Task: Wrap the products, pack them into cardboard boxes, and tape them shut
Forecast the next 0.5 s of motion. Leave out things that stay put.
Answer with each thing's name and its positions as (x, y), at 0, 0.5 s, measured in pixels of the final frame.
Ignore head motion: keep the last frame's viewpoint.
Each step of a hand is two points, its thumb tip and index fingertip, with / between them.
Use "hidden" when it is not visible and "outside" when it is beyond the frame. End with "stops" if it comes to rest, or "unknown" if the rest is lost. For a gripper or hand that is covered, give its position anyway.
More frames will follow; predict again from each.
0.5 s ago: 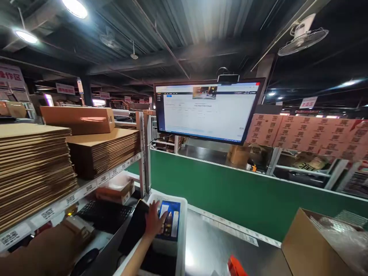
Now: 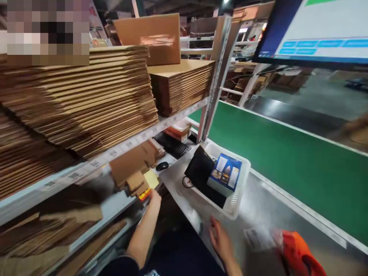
right hand: (210, 226)/(208, 219) (181, 201)/(178, 198)

